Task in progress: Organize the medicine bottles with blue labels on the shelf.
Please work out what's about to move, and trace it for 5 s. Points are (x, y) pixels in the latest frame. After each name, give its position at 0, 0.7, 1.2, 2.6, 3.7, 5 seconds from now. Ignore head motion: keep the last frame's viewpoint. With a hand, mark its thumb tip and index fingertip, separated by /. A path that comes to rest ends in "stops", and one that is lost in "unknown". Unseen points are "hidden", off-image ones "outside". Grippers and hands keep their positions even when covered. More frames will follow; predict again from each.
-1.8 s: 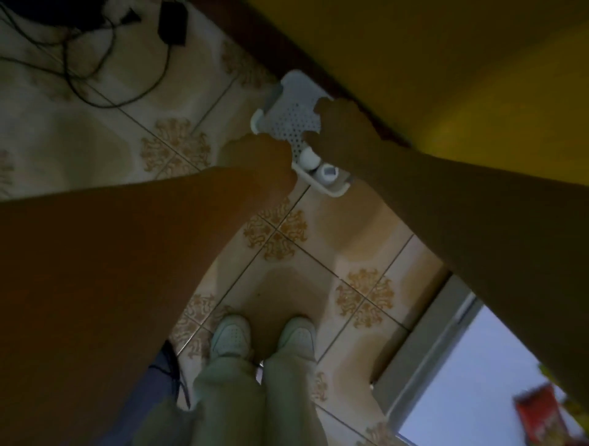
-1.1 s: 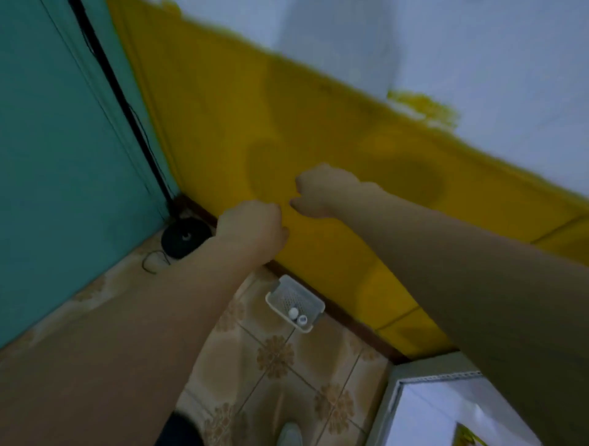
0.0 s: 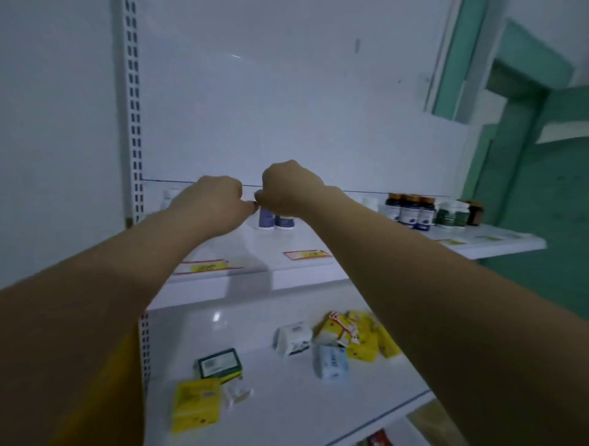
medicine bottle with blue and gold label: (266, 218) (266, 218) (270, 211) (297, 176) (300, 175) (304, 172)
left hand: (257, 199)/(237, 200) (304, 217)/(294, 219) (274, 223)/(253, 222) (317, 191)/(293, 182) (323, 189)/(298, 181) (327, 187)/(300, 180)
right hand: (263, 193)/(272, 199) (315, 197)/(316, 196) (273, 180)/(268, 178) (303, 157)/(293, 147) (301, 145)/(293, 138) (312, 148)/(305, 153)

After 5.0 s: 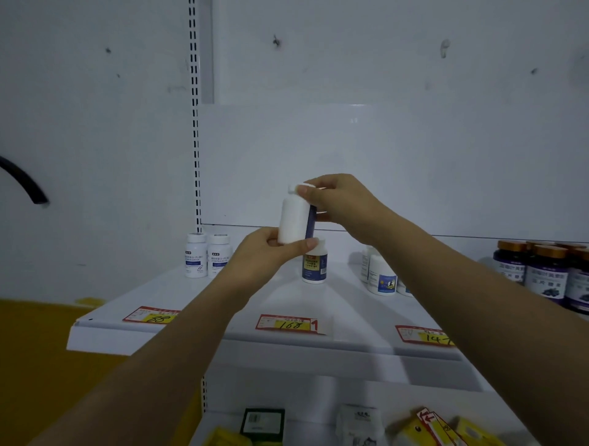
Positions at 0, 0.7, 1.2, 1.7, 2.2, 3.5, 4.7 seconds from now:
medicine bottle with blue and gold label: (297, 216) (306, 221) (305, 216) (325, 166) (335, 168) (284, 258) (294, 261)
medicine bottle with blue and gold label: (315, 262) (315, 262) (315, 262) (315, 262) (315, 262) (315, 262) (306, 207)
left hand: (311, 235)/(291, 226) (321, 244)/(301, 233) (319, 241)/(301, 228) (326, 192)/(315, 158) (339, 176)/(330, 189) (277, 290)/(268, 284) (312, 236)/(303, 228)
right hand: (298, 187)/(298, 193) (290, 189)/(301, 187) (298, 194)/(300, 202) (311, 181)/(330, 144) (319, 141)/(327, 152) (281, 241)/(289, 235) (308, 189)/(307, 183)

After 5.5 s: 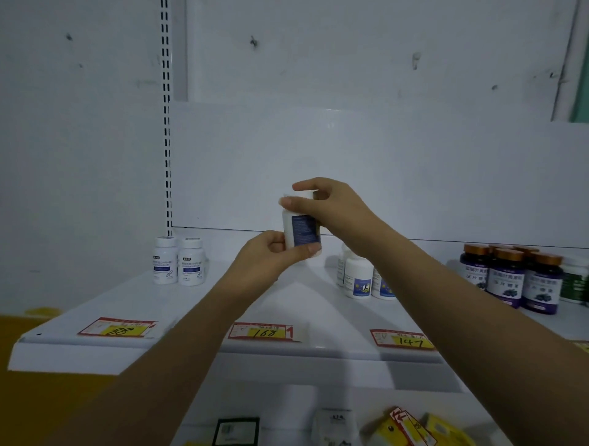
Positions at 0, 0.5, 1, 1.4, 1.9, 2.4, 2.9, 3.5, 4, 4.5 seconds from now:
medicine bottle with blue and gold label: (301, 222) (291, 218) (290, 227) (304, 225) (308, 215) (311, 183) (311, 211) (298, 223) (288, 263) (291, 259)
left hand: (315, 242)/(297, 232) (311, 240)/(290, 229) (310, 248)/(286, 232) (323, 248)/(304, 232) (326, 240)/(309, 228) (313, 208)/(298, 163) (313, 220)/(313, 232) (282, 255)/(268, 241) (256, 291)/(248, 280) (251, 296)/(248, 285)
right hand: (282, 198)/(291, 188) (298, 189)/(295, 207) (295, 197)/(285, 204) (303, 198)/(300, 195) (299, 196)/(297, 194) (303, 199)/(317, 156) (297, 183)/(305, 198) (293, 206)/(293, 192) (284, 249)/(289, 232) (295, 248)/(300, 226)

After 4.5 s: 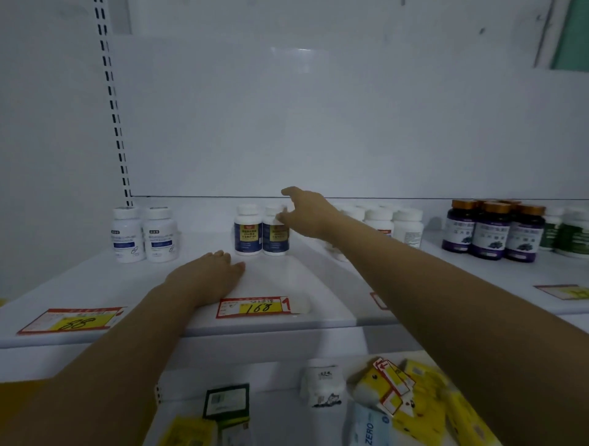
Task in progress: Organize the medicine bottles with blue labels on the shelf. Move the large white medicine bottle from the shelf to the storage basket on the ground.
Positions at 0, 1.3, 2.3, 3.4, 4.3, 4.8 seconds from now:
large white medicine bottle: (352, 216) (390, 183) (412, 178) (424, 178) hidden hidden
left hand: (235, 268)/(229, 257) (381, 216)/(359, 203) (402, 206)/(364, 190) (407, 208)/(374, 189) unknown
right hand: (280, 212)/(284, 187) (363, 146)/(359, 144) (373, 138)/(361, 139) (391, 148)/(369, 138) unknown

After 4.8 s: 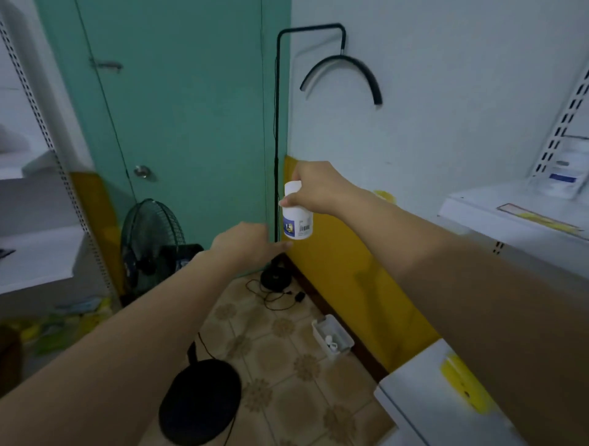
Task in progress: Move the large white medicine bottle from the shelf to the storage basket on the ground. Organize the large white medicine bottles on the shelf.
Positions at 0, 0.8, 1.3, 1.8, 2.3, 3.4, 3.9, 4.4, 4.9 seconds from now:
large white medicine bottle: (297, 211) (305, 198) (321, 217) (328, 284) (323, 331) (315, 258) hidden hidden hidden
left hand: (291, 240)/(263, 237) (304, 217)/(292, 222) (319, 227)/(311, 231) (323, 288)/(319, 289) (316, 332)/(311, 331) (323, 243)/(319, 243) (331, 164)/(326, 164) (404, 116)/(404, 114) outside
right hand: (279, 200)/(295, 187) (300, 197)/(308, 191) (319, 217)/(328, 214) (326, 282)/(332, 278) (321, 329)/(326, 325) (322, 237)/(326, 236) (333, 158)/(337, 153) (409, 107)/(421, 104) outside

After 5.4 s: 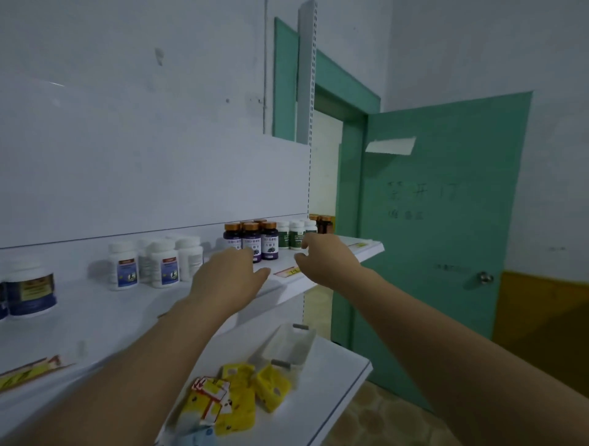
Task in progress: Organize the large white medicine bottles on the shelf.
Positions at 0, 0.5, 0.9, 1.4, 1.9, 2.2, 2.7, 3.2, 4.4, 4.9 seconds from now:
large white medicine bottle: (164, 263) (164, 263) (164, 263) (168, 268) (156, 235) (165, 232) (176, 224) (178, 219) (191, 218) (197, 216)
left hand: (268, 264)/(252, 266) (235, 237)/(215, 235) (162, 281)/(128, 283) (142, 287)/(106, 288) (172, 258)/(143, 255) (185, 255)/(161, 242) (194, 244)/(169, 234) (197, 239)/(170, 231) (207, 235)/(186, 227) (213, 232)/(187, 226)
right hand: (299, 253)/(301, 249) (238, 230)/(237, 223) (169, 234)/(163, 230) (155, 243)/(152, 237) (149, 204)/(142, 202) (157, 206)/(150, 197) (164, 199)/(159, 203) (168, 189)/(164, 200) (181, 189)/(175, 198) (187, 191)/(178, 193)

